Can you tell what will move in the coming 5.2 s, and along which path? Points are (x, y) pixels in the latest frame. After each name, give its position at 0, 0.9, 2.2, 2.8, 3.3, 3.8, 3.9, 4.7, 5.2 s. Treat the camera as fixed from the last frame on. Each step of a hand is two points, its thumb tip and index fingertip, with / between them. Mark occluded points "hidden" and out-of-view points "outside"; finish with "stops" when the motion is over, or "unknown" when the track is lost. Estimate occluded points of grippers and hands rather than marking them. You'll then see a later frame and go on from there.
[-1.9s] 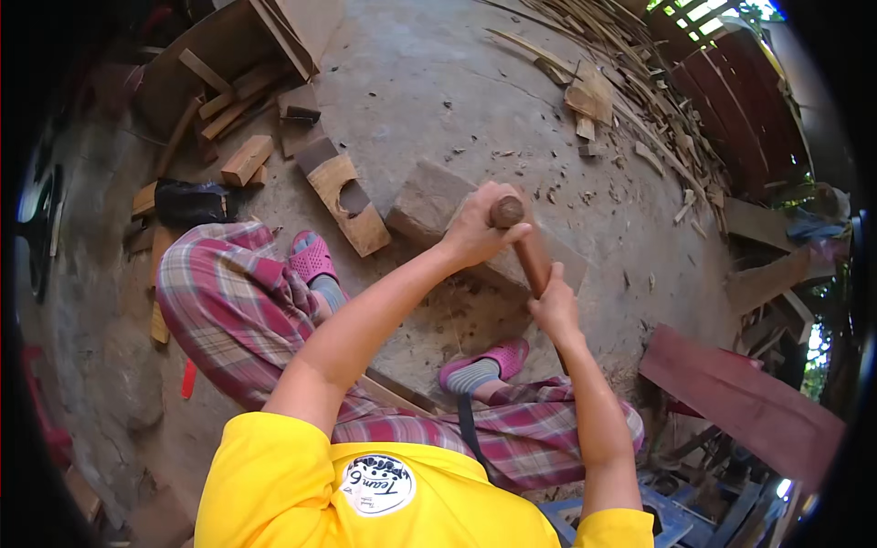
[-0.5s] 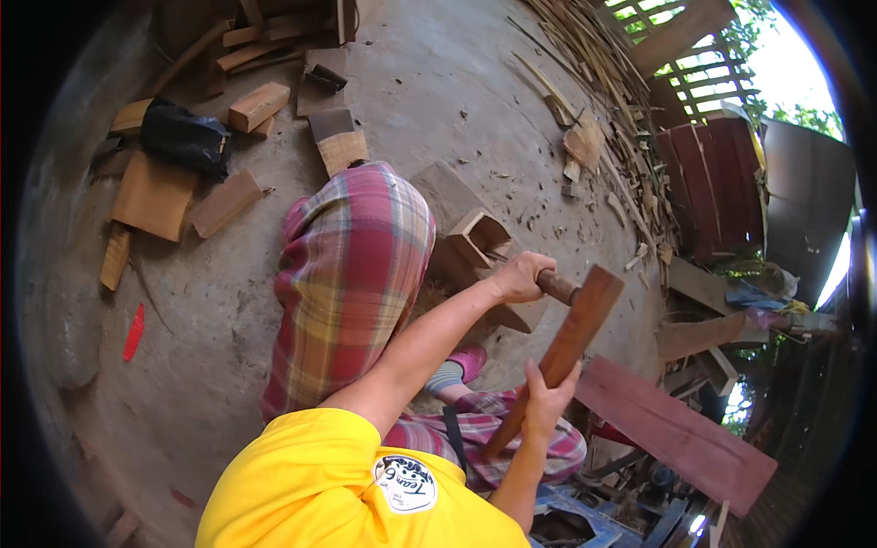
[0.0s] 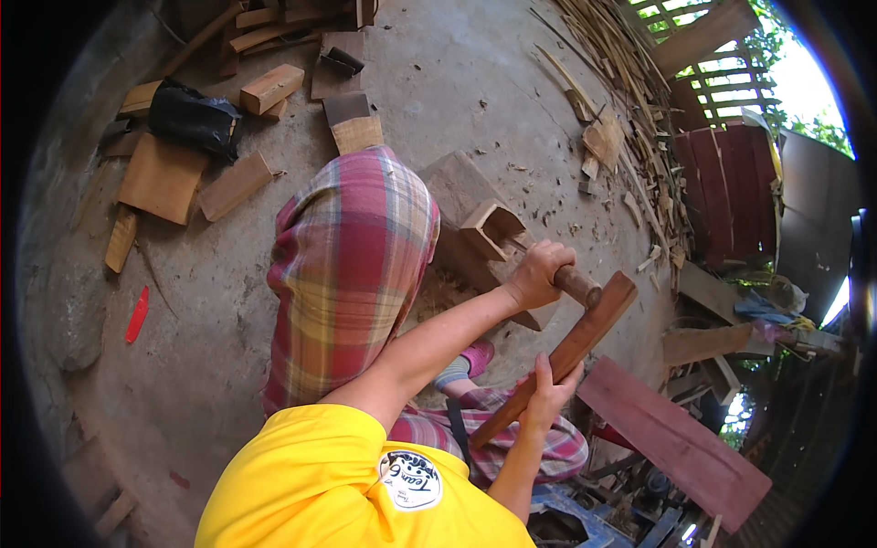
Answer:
wooden-handled chisel: (565, 278) (563, 270) (562, 272) (563, 288) (570, 279) (561, 271) (563, 271) (567, 256) (555, 243)
long wooden mallet club: (570, 351) (603, 349) (574, 351) (659, 387) (657, 385) (585, 345) (609, 353) (599, 335) (580, 330)
left hand: (560, 276)/(565, 264) (558, 274)/(560, 264) (562, 270)/(562, 259) (559, 293)/(561, 280) (569, 284)/(572, 269) (562, 272)/(564, 259) (562, 272)/(563, 260) (568, 263)/(566, 254) (566, 255)/(563, 244)
right hand: (544, 353)/(564, 349) (569, 357)/(602, 350) (546, 356)/(572, 347) (634, 381)/(657, 364) (636, 376)/(660, 363) (564, 353)/(597, 342) (590, 358)/(617, 353) (581, 351)/(600, 339) (558, 338)/(572, 330)

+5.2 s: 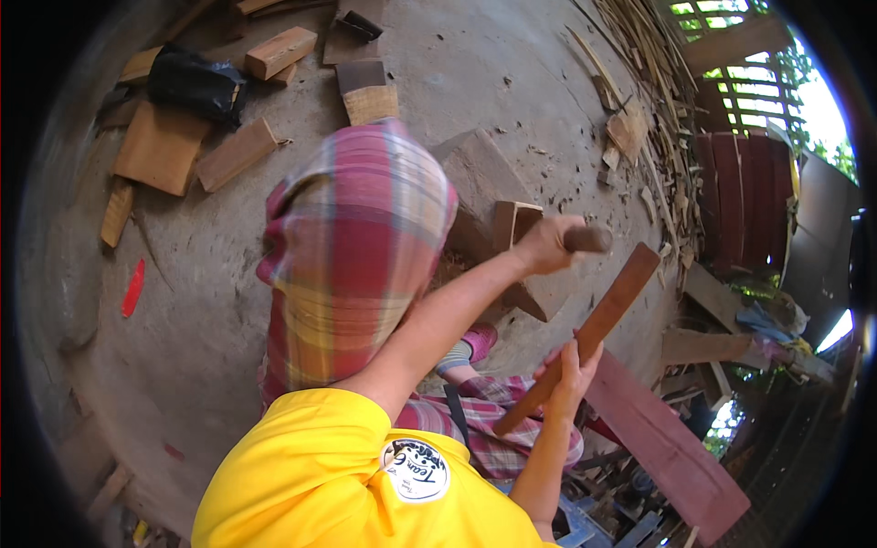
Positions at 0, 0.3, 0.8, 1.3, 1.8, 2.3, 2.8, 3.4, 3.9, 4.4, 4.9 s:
wooden-handled chisel: (574, 238) (506, 174) (584, 291) (585, 287) (590, 272) (595, 272) (592, 270) (592, 279) (588, 287) stops
long wooden mallet club: (591, 333) (520, 304) (602, 357) (663, 412) (685, 416) (694, 422) (608, 350) (665, 396) (611, 367) (601, 361) (656, 389)
left hand: (584, 252)/(582, 240) (539, 189)/(527, 191) (580, 292)/(585, 282) (583, 285)/(586, 278) (588, 271)/(591, 262) (594, 271)/(596, 262) (590, 268)/(593, 259) (588, 276)/(591, 269) (587, 281)/(589, 275) stops
right hand: (568, 339)/(581, 331) (511, 296)/(523, 299) (590, 357)/(600, 351) (657, 416)/(666, 387) (676, 420)/(687, 385) (680, 423)/(701, 392) (583, 354)/(610, 345) (632, 387)/(655, 379) (592, 370)/(618, 359) (571, 372)/(604, 361) (624, 381)/(647, 365)

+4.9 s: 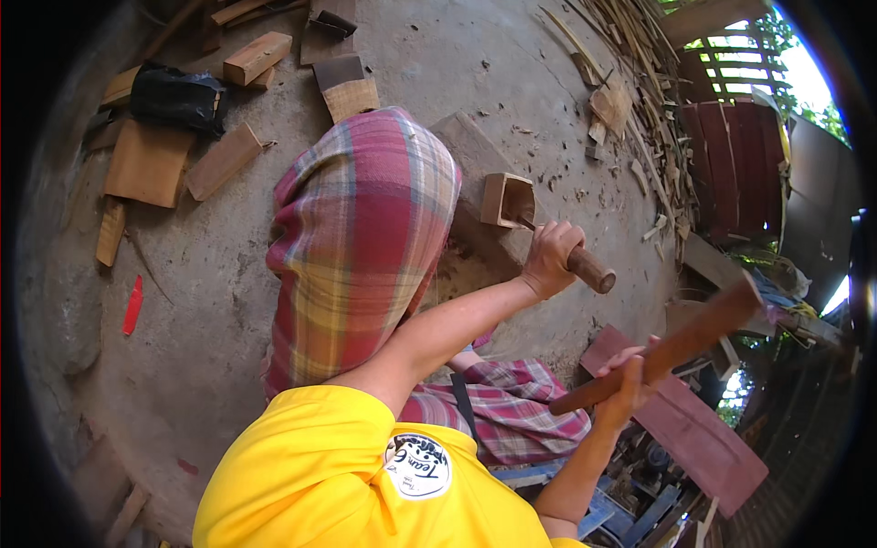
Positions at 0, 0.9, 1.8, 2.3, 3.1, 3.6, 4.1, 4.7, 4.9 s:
wooden-handled chisel: (577, 259) (582, 262) (581, 256) (581, 234) (585, 245) (584, 239) stops
long wooden mallet club: (662, 356) (661, 342) (678, 365) (677, 362) (675, 364) (617, 338) (615, 330) (669, 376) (613, 328)
left hand: (580, 254)/(578, 246) (587, 252)/(583, 248) (585, 250)/(582, 243) (579, 232)/(580, 222) (580, 242)/(581, 233) (577, 234)/(580, 226) (578, 234)/(578, 225) (577, 240)/(579, 233) (573, 234)/(575, 227)
right hand: (628, 350)/(650, 333) (644, 346)/(654, 327) (652, 377)/(661, 348) (639, 346)/(652, 331) (645, 345)/(657, 334) (607, 336)/(620, 326) (597, 338)/(615, 327) (653, 358)/(660, 345) (588, 337)/(614, 323)

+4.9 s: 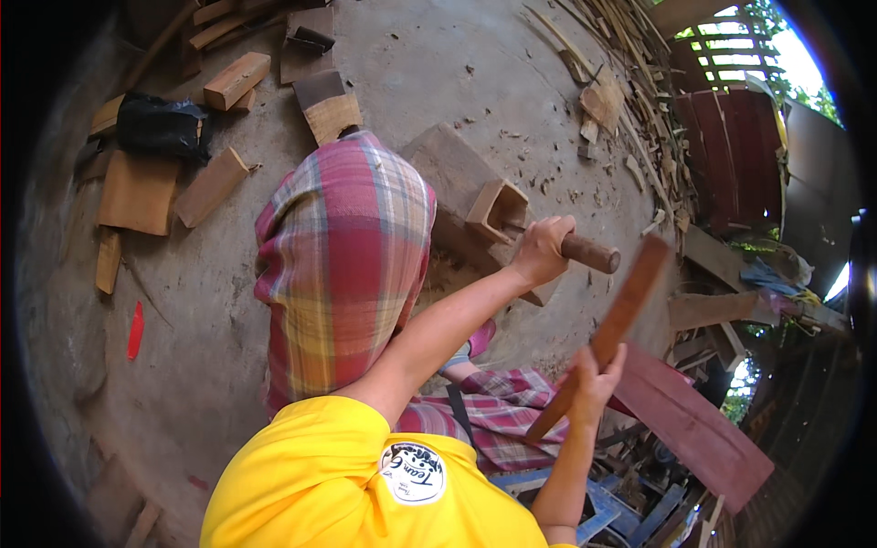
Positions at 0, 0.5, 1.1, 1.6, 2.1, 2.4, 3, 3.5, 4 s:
wooden-handled chisel: (571, 247) (568, 242) (573, 259) (570, 269) (471, 161) (534, 203) (570, 253) (570, 242) (574, 250)
long wooden mallet club: (607, 338) (646, 354) (609, 347) (587, 332) (531, 307) (547, 320) (672, 387) (680, 376) (672, 391)
left hand: (564, 242)/(566, 236) (562, 240)/(560, 230) (565, 256)/(569, 248) (561, 261)/(566, 253) (502, 162)/(488, 171) (559, 213)/(544, 215) (569, 254)/(569, 245) (567, 241)/(569, 233) (573, 247)/(572, 239)
right hand: (582, 349)/(609, 332) (617, 357)/(624, 343) (594, 345)/(614, 329) (553, 342)/(577, 330) (513, 306)/(522, 304) (529, 322)/(538, 318) (658, 388)/(667, 360) (634, 366)/(651, 348) (646, 381)/(661, 364)

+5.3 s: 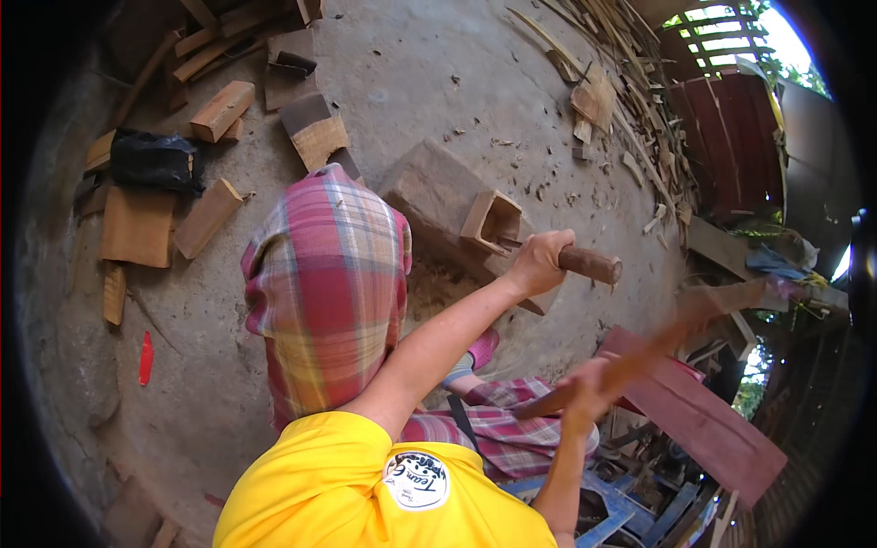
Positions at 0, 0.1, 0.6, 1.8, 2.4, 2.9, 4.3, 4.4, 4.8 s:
wooden-handled chisel: (570, 258) (569, 263) (569, 264) (560, 264) (481, 205) (495, 200) (464, 244) (465, 245) (490, 264)
long wooden mallet club: (628, 367) (617, 350) (685, 386) (571, 352) (520, 282) stops
small hollowed wooden box: (492, 222) (492, 222) (492, 222) (492, 222) (510, 237) (516, 247) (506, 242) stops
left hand: (566, 257)/(565, 251) (565, 256)/(563, 251) (563, 257)/(562, 252) (560, 263)/(560, 253) (507, 199)/(497, 206) (522, 207)/(508, 197) (495, 257)/(485, 235) (494, 260)/(486, 238) (511, 274)/(509, 255)
right hand: (598, 373)/(628, 354) (583, 370)/(614, 352) (643, 403)/(660, 365) (534, 365)/(550, 356) (511, 297)/(543, 284) unknown

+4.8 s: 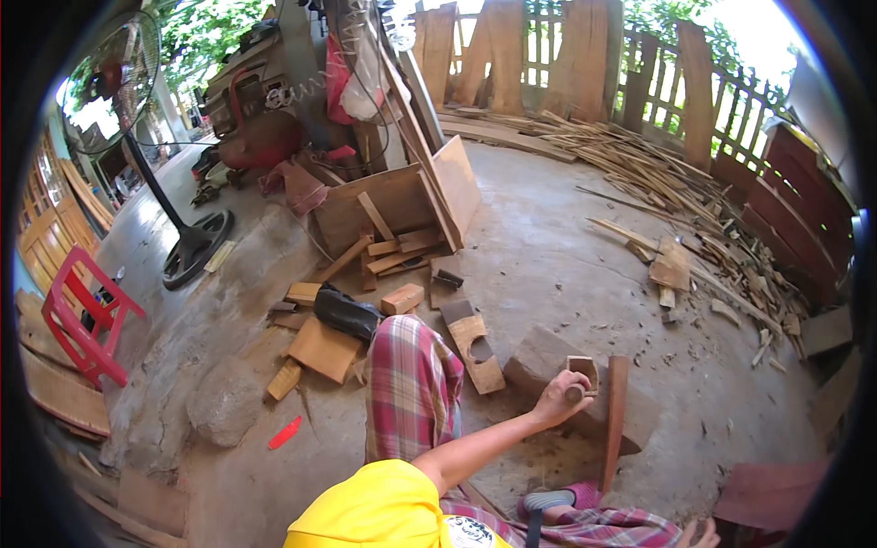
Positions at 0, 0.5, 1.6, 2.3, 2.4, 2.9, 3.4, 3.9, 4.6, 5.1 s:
wooden-handled chisel: (573, 393) (574, 374) (589, 371) (547, 369) (537, 375) (522, 388) (602, 391) (606, 411) (612, 441) (621, 410)
long wooden mallet club: (615, 419) (615, 419) (600, 418) (598, 416) (597, 416) (600, 418) (605, 427) (635, 438) (695, 458) (685, 442)
small hollowed wooden box: (582, 373) (581, 364) (583, 392) (566, 379) (562, 381) (556, 379) (561, 369) stops
left hand: (590, 399)/(586, 385) (597, 382)/(589, 376) (591, 381)/(591, 364) (559, 379)/(543, 374) (552, 385)/(541, 384) (545, 386)/(539, 385) (608, 403)/(607, 383) (718, 459)/(731, 454) (604, 440)/(618, 433) (618, 414)/(628, 402)
right hand: (699, 516)/(713, 513) (665, 490)/(667, 495) (572, 439)/(586, 444) (569, 436)/(588, 438) (569, 436)/(587, 439) (572, 440)/(585, 444) (580, 440)/(591, 442) (585, 441)/(592, 443) (659, 442)/(678, 451) (643, 450)/(662, 452)

